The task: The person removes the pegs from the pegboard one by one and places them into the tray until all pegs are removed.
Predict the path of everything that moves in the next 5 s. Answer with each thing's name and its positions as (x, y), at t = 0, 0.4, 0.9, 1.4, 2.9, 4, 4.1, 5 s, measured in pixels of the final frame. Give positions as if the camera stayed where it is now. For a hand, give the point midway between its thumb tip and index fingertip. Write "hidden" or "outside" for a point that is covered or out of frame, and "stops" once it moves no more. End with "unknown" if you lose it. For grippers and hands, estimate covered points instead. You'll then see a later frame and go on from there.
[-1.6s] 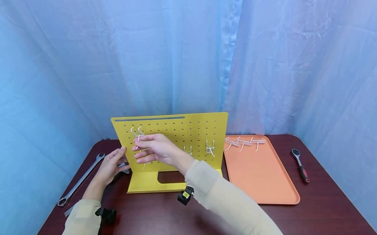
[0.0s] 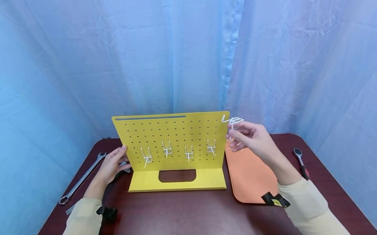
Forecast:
white wire peg hook: (233, 121) (246, 128) (240, 139) (237, 148) (235, 154) stops
right hand: (231, 131) (245, 136) (242, 144) (239, 155) (239, 159) (217, 150) (217, 149) (213, 150)

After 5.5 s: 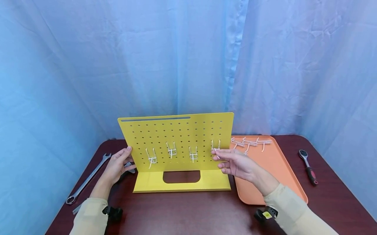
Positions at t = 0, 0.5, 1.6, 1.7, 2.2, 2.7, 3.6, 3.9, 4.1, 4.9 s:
white wire peg hook: (216, 149) (235, 145) (261, 151) (260, 152) (258, 155) stops
right hand: (216, 152) (235, 151) (261, 157) (261, 157) (259, 159) (259, 158) (259, 157) (252, 145) (244, 143) (200, 158)

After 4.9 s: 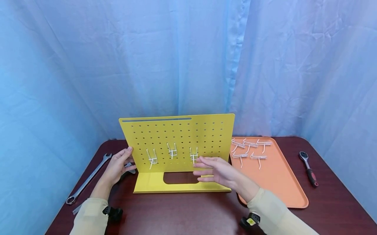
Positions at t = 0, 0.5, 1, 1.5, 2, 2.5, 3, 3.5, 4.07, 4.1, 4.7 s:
white wire peg hook: (194, 155) (194, 155) (194, 155) (194, 155) (196, 156) (205, 160) (235, 152) (270, 148) (274, 153) (274, 153) (269, 155)
right hand: (201, 159) (194, 158) (193, 159) (192, 159) (196, 164) (206, 168) (237, 160) (268, 154) (271, 157) (270, 157) (268, 159)

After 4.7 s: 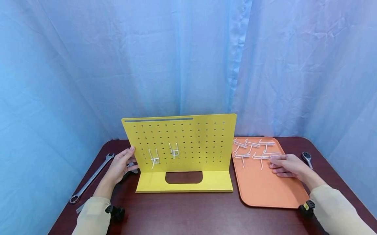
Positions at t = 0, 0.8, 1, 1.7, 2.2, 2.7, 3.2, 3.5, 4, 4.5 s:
right hand: (270, 159) (271, 161) (269, 159) (226, 151) (195, 155) (177, 158) (176, 158) (175, 158) (173, 154) (172, 155)

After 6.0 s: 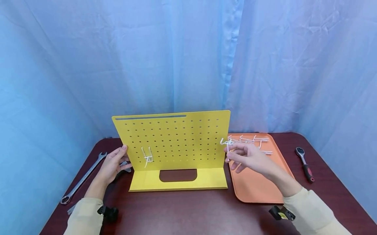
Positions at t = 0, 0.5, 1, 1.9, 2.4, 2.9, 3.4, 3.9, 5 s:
white wire peg hook: (227, 143) (248, 153) (250, 162) (247, 164) stops
right hand: (228, 154) (248, 161) (252, 170) (250, 172) (250, 169) (217, 148) (176, 154) (153, 161) (148, 162)

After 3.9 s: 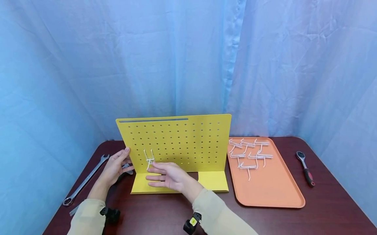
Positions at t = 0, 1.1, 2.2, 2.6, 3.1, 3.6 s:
white wire peg hook: (150, 159) (149, 160) (145, 160) (149, 159) (168, 153) (197, 147)
right hand: (155, 163) (150, 164) (144, 167) (150, 167) (172, 162) (203, 157)

